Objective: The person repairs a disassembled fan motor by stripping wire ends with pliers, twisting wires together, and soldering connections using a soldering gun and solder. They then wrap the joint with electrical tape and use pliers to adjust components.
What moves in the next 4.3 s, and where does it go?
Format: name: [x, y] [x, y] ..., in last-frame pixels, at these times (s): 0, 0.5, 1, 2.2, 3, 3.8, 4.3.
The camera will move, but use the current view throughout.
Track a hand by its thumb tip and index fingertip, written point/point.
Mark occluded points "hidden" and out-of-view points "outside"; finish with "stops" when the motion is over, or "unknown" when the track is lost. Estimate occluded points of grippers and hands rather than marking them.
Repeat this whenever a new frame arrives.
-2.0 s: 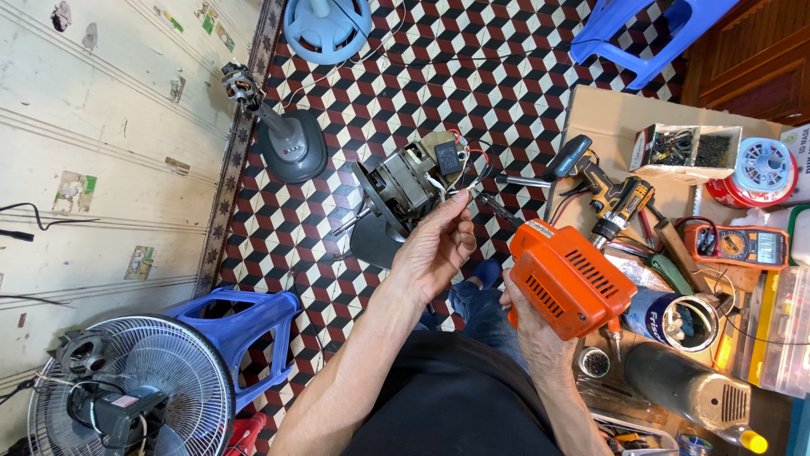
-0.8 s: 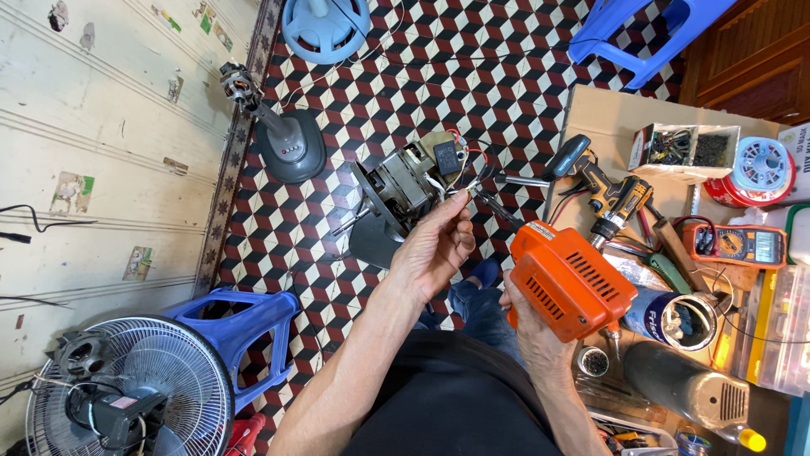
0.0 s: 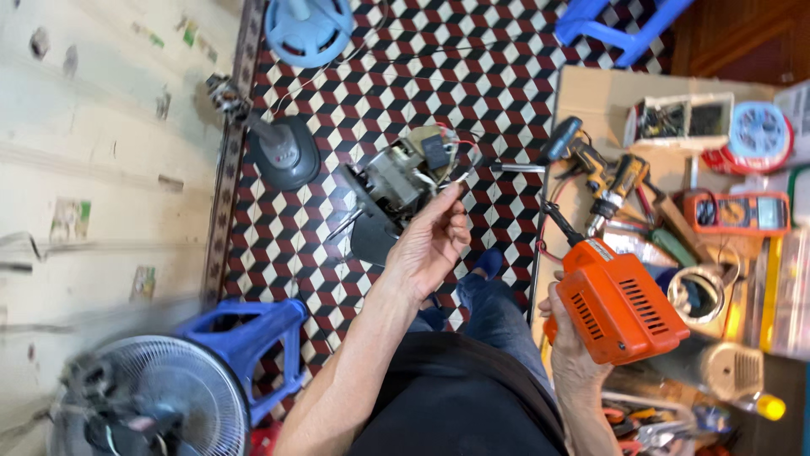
orange soldering gun: [615, 301] [611, 409] outside outside hidden hidden hidden
fan motor wires: [461, 175] hidden hidden hidden hidden [484, 105] [492, 105]
left hand: [447, 192]/[457, 196] [508, 262]/[512, 268] outside outside outside [414, 289]/[433, 302] [429, 239]/[455, 253]
right hand: [553, 296]/[567, 282] [586, 402]/[619, 394] outside outside unknown

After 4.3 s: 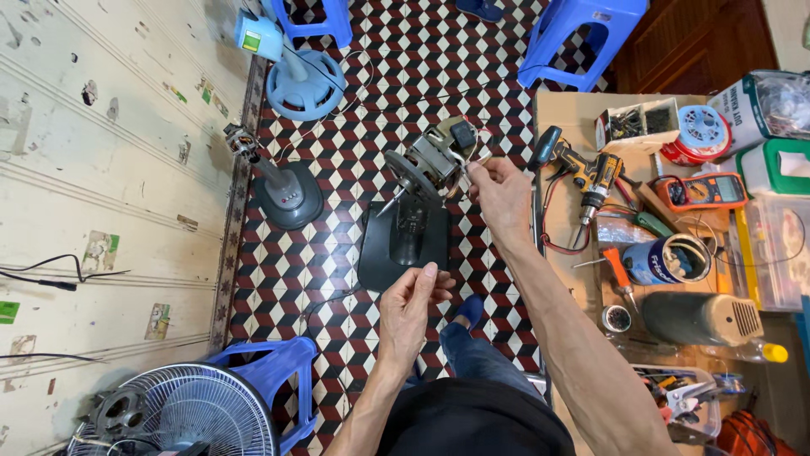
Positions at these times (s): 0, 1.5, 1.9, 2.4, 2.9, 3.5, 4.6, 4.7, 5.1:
fan motor wires: [470, 165] [486, 158] stops
left hand: [429, 267]/[449, 279] [477, 184]/[475, 174] [483, 178]/[476, 166] [482, 172]/[477, 167] [479, 176]/[473, 171] [484, 182]/[476, 161] [479, 175]/[474, 169] stops
right hand: [473, 167]/[472, 170] [497, 169]/[487, 164] [493, 163]/[491, 159] [494, 162]/[494, 160] [494, 162]/[492, 159] [495, 159]/[493, 157] stops

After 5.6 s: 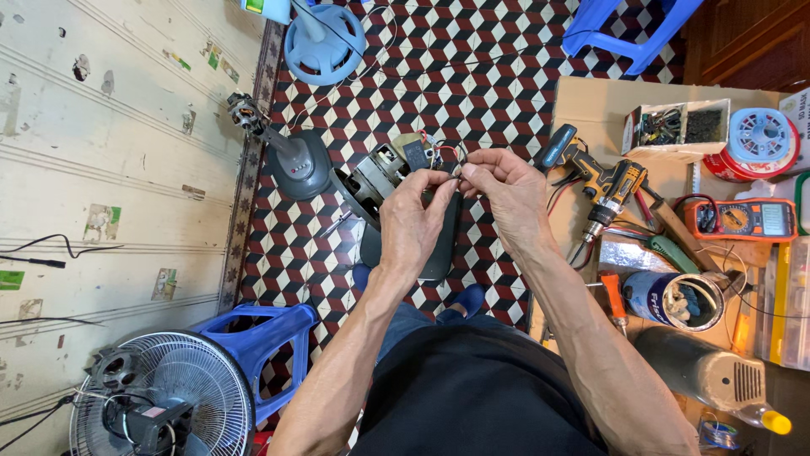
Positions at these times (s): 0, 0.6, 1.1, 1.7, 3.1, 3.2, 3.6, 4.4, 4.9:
fan motor wires: [458, 175] [457, 176] [454, 175] [450, 173] [448, 174] [448, 175] [448, 176] [459, 164] [470, 155]
left hand: [450, 184]/[446, 179] [448, 191]/[442, 174] [448, 187]/[444, 178] [444, 184]/[441, 177] [443, 187]/[439, 179] [442, 188]/[439, 179] [442, 190]/[439, 179] [455, 180]/[449, 171] [470, 170]/[463, 165]
right hand: [470, 169]/[468, 159] [474, 167]/[473, 157] [472, 166]/[471, 158] [461, 179]/[455, 171] [456, 181]/[452, 179] [456, 180]/[452, 180] [462, 171]/[453, 174] [472, 161]/[461, 165] [514, 281]/[511, 271]

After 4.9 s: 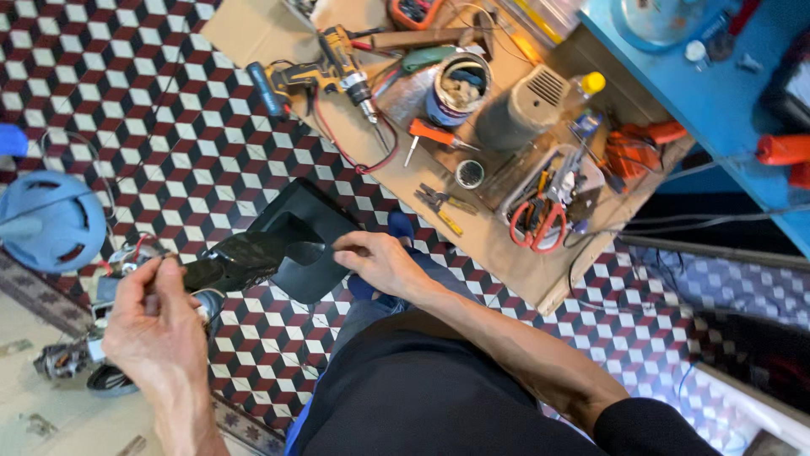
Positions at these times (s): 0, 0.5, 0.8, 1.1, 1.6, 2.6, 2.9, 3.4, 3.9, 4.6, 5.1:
red-handled scissors: [545, 213] [557, 191] [558, 199] [589, 237] [573, 208] [521, 218] stops
red and black needle-nose pliers: hidden hidden hidden [571, 169] [571, 169] hidden hidden [338, 235] [318, 225] [322, 192] [321, 201]
crumpled white tissue: hidden hidden hidden [567, 181] [567, 181] hidden hidden [358, 299] [331, 289] [333, 245] [225, 284]
fan motor wires: [154, 253] [170, 236] [175, 233] [173, 229] [171, 230] [170, 244] [166, 236] [161, 229] [143, 252] [134, 270] [134, 270]
left hand: [170, 264]/[166, 261] [178, 245]/[172, 248] [178, 250]/[170, 251] [173, 246]/[166, 245] [178, 249]/[172, 245] [202, 243]/[193, 234] [214, 239]/[208, 227] [211, 233]/[204, 209] [210, 253]/[183, 226] [333, 264]/[316, 246] [210, 293]/[209, 275]
right hand: [341, 257]/[336, 248] [536, 211]/[552, 210] [533, 216]/[548, 214] [559, 256]/[563, 251] [544, 226]/[559, 226] [566, 152]/[580, 146] [549, 138]/[558, 129] [313, 249]/[297, 244] [302, 210]/[293, 233] [316, 179]/[286, 192] [299, 220]/[283, 226]

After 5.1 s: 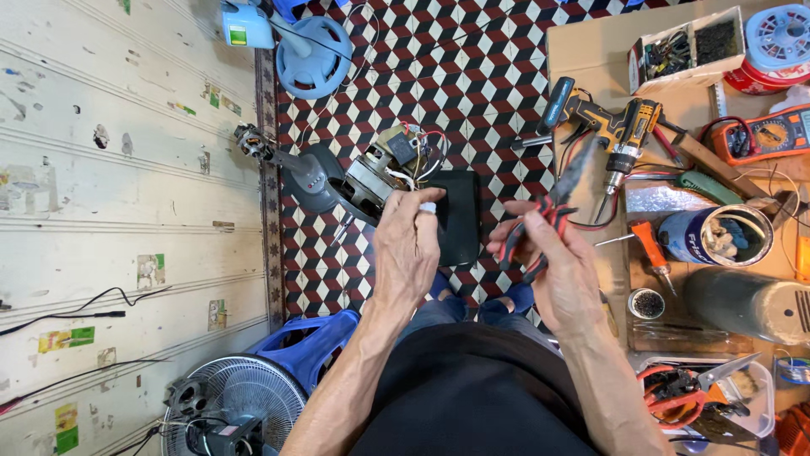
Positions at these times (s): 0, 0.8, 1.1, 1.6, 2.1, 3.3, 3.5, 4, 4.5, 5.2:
red and black needle-nose pliers: [551, 215] [451, 243] [445, 238] [442, 223] [436, 217] [434, 219] [429, 214] [437, 213] stops
crumpled white tissue: [428, 208] [414, 184] [414, 187] [413, 189] [415, 189] [417, 189] [416, 188] [419, 188] [416, 186] [422, 184]
left hand: [429, 207]/[436, 195] [427, 179]/[423, 169] [428, 182]/[422, 171] [426, 190]/[422, 177] [418, 203]/[424, 175] [427, 194]/[425, 176] [422, 204]/[423, 172] [417, 199]/[426, 169] [425, 192]/[422, 173] [429, 198]/[435, 181]
right hand: [534, 216]/[509, 208] [449, 252]/[419, 255] [448, 244]/[429, 255] [443, 223]/[426, 229] [433, 214]/[418, 226] [433, 216]/[420, 224] [428, 211]/[423, 219] [438, 204]/[418, 224] [430, 204]/[424, 211] [436, 201]/[431, 213]

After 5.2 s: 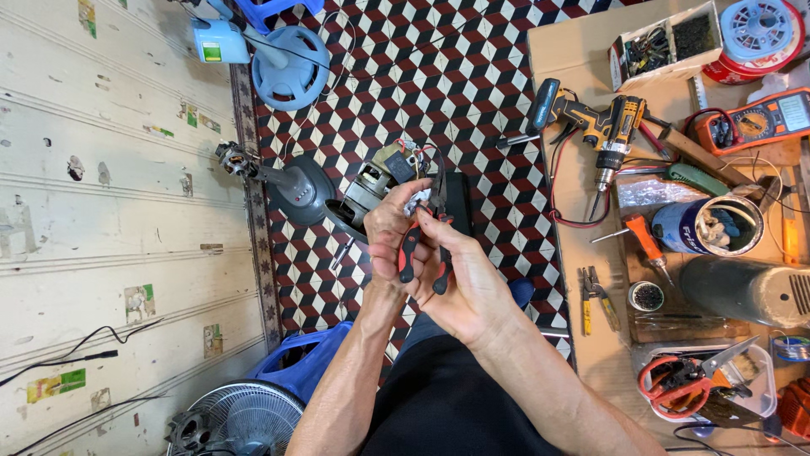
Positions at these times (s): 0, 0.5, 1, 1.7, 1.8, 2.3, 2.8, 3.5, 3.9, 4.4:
red and black needle-nose pliers: [430, 228] [432, 233] [437, 225] [557, 270] [553, 270] [605, 285] [491, 210] [449, 194] [445, 197] [439, 199]
crumpled white tissue: [416, 200] [414, 201] [418, 198] [401, 194] [396, 185] [408, 193] [406, 197] [387, 203] stops
fan motor wires: [430, 165] [431, 164] [428, 165] [415, 172] [416, 162] [424, 160] [418, 170] [395, 172] [391, 171] [388, 171]
left hand: [423, 212]/[429, 195] [420, 203]/[421, 179] [425, 201]/[427, 183] [425, 181]/[420, 174] [421, 178]/[417, 174] [430, 185]/[428, 170] [419, 189]/[414, 180] [398, 192]/[396, 186] [398, 194]/[392, 186] [393, 193]/[389, 185]
right hand: [430, 215]/[425, 227] [429, 221]/[419, 233] [439, 215]/[419, 236] [553, 266]/[526, 265] [547, 271]/[524, 270] [576, 292]/[558, 284] [482, 224]/[489, 207] [465, 209]/[447, 168] [448, 216]/[442, 185] [441, 217]/[433, 187]

